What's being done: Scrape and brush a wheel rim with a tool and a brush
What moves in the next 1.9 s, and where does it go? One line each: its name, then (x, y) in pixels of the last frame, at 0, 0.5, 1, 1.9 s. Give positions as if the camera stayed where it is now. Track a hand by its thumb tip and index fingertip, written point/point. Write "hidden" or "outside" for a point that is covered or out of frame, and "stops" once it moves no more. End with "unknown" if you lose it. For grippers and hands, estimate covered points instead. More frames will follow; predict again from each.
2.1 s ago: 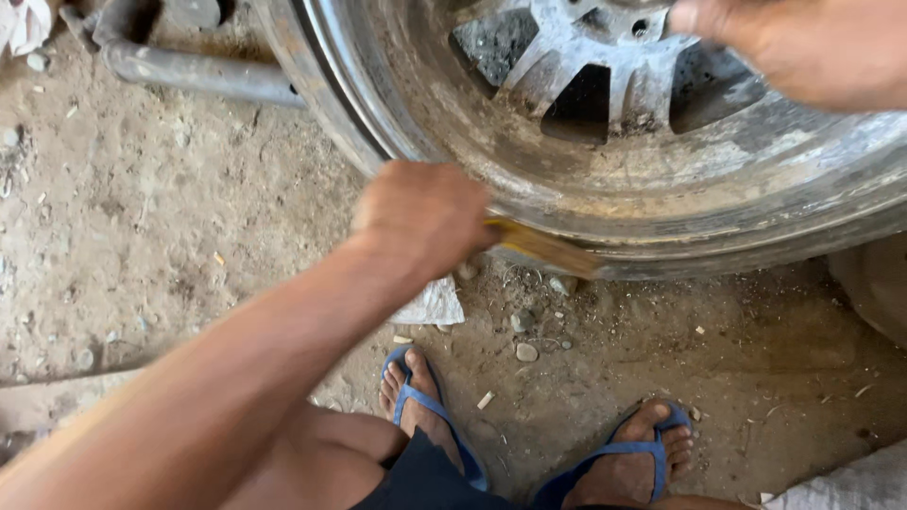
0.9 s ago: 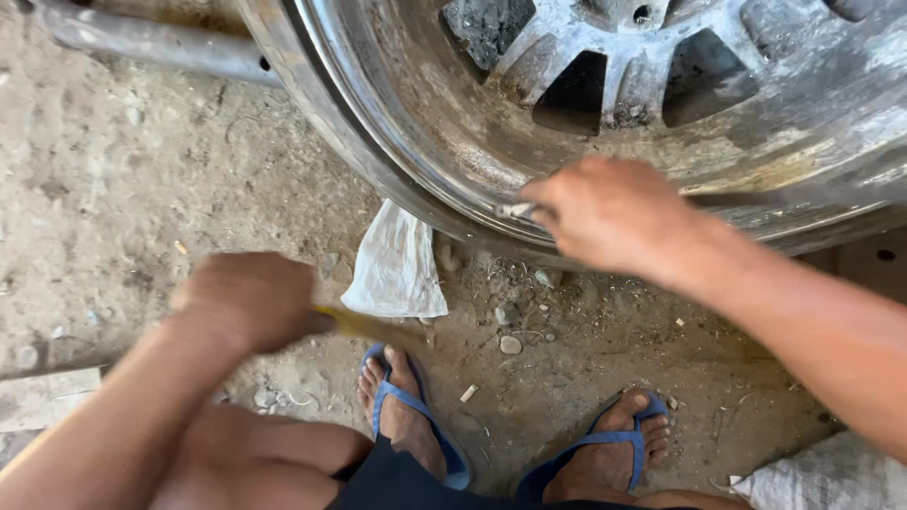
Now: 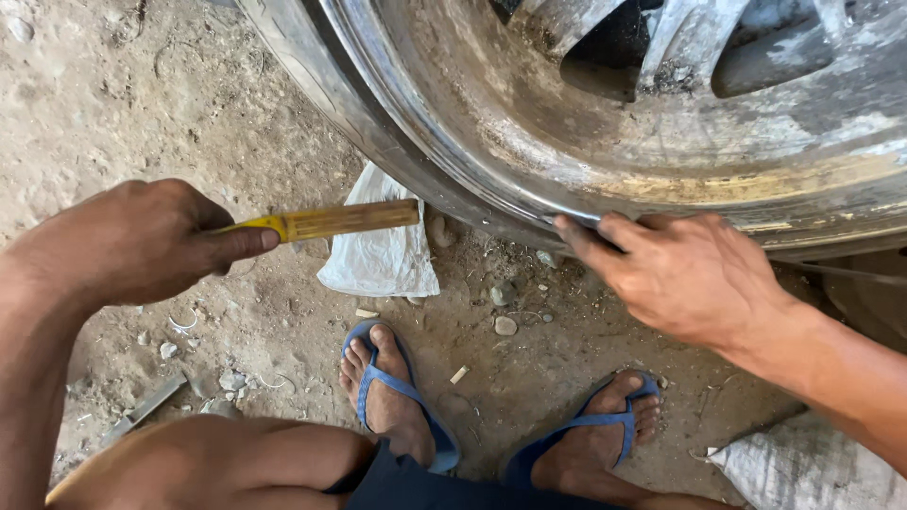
yellow-handled wire brush: (291, 227) (295, 213) (294, 211) (261, 184)
long metal scraper bar: (744, 258) (703, 225) (685, 204) (702, 145)
left hand: (279, 233)/(214, 281) (284, 219)/(223, 264) (284, 217)/(230, 255) (243, 185)/(218, 207)
right hand: (606, 249)/(554, 217) (546, 215)/(533, 188) (532, 191)/(510, 181) (491, 109)/(520, 154)

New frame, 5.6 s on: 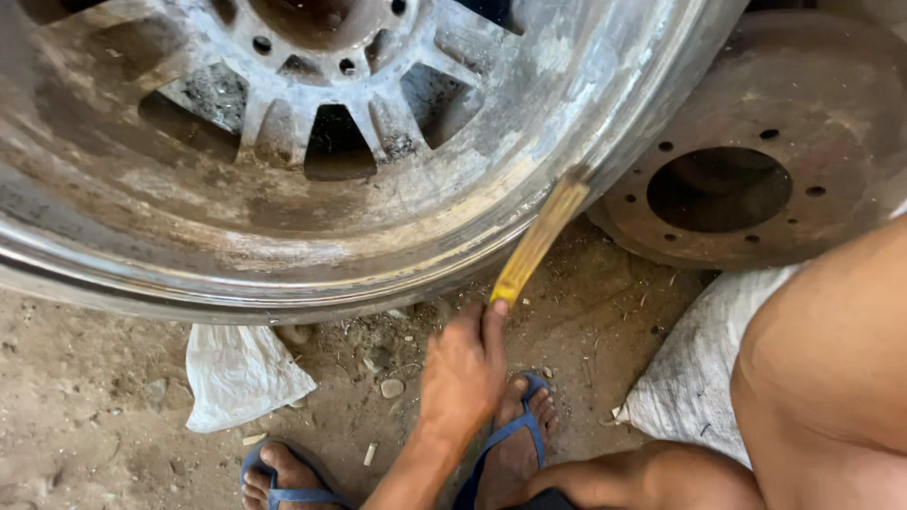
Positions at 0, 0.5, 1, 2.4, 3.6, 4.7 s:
yellow-handled wire brush: (516, 272) (550, 206) (245, 99) (403, 17) outside (395, 3)
long metal scraper bar: hidden hidden (769, 153) (800, 155) (776, 181) (738, 221)
left hand: (519, 300)/(520, 330) (526, 234)/(532, 266) (224, 115)/(211, 163) (370, 41)/(353, 84) (364, 16)/(334, 57) (372, 22)/(355, 57)

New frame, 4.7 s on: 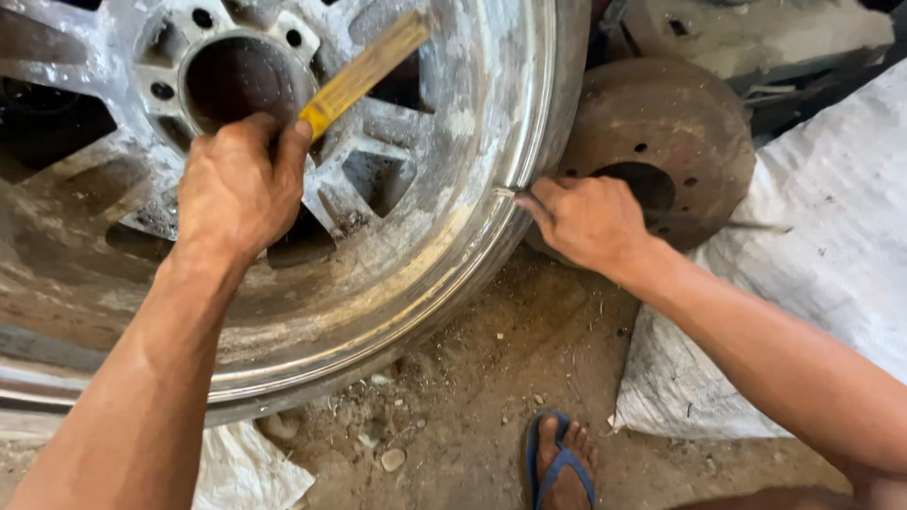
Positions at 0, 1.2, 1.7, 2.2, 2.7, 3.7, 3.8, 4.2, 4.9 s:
yellow-handled wire brush: (329, 103) (326, 114) (328, 119) (332, 123) (333, 124) (322, 126) (323, 118) (323, 127) (331, 131)
long metal scraper bar: (642, 213) (683, 142) (730, 146) (736, 119) (725, 125) (683, 181) (676, 176) (636, 228) (632, 213)
left hand: (313, 121)/(302, 150) (304, 131)/(282, 164) (300, 137)/(277, 171) (307, 138)/(288, 169) (305, 141)/(282, 173) (295, 137)/(275, 177) (294, 137)/(275, 177) (294, 144)/(276, 180) (303, 148)/(289, 181)
right hand: (527, 195)/(553, 200) (552, 129)/(582, 148) (563, 129)/(603, 136) (559, 117)/(606, 128) (558, 117)/(604, 130) (545, 172)/(576, 180) (544, 151)/(571, 178) (520, 204)/(543, 223) (536, 202)/(556, 218)

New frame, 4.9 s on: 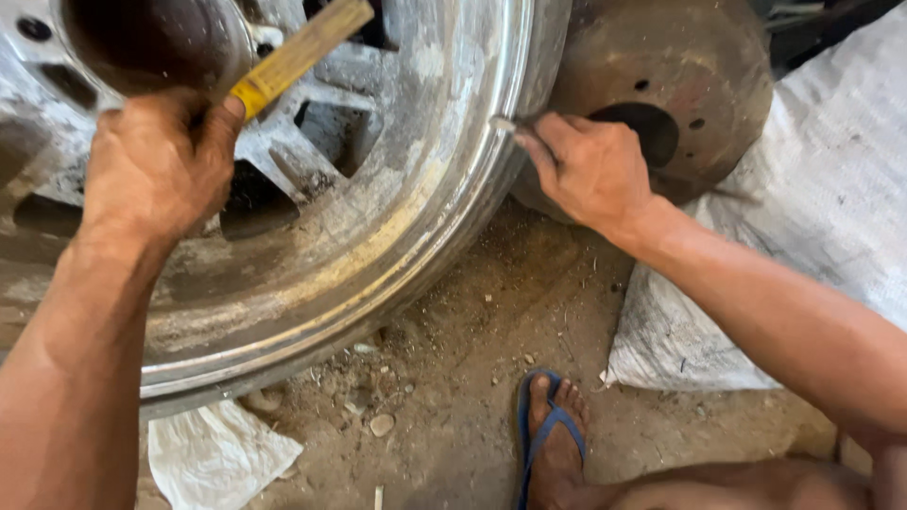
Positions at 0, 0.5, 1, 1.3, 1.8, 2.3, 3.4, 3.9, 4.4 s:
yellow-handled wire brush: (266, 81) (275, 87) (256, 91) (255, 81) (265, 78) (266, 79) (267, 82) (285, 85) (397, 238)
long metal scraper bar: (624, 164) (653, 182) (602, 237) (577, 259) (581, 243) (608, 217) (604, 220) (633, 150) (745, 126)
left hand: (233, 104)/(225, 145) (237, 106)/(218, 148) (226, 107)/(218, 145) (223, 104)/(211, 138) (231, 100)/(217, 143) (228, 102)/(216, 147) (233, 103)/(219, 140) (255, 106)/(239, 156) (374, 246)/(358, 280)
right hand: (515, 155)/(540, 173) (487, 174)/(530, 180) (464, 206)/(506, 236) (473, 221)/(498, 243) (489, 203)/(511, 214) (495, 196)/(525, 203) (488, 216)/(513, 220) (536, 78)/(561, 82) outside/(754, 13)

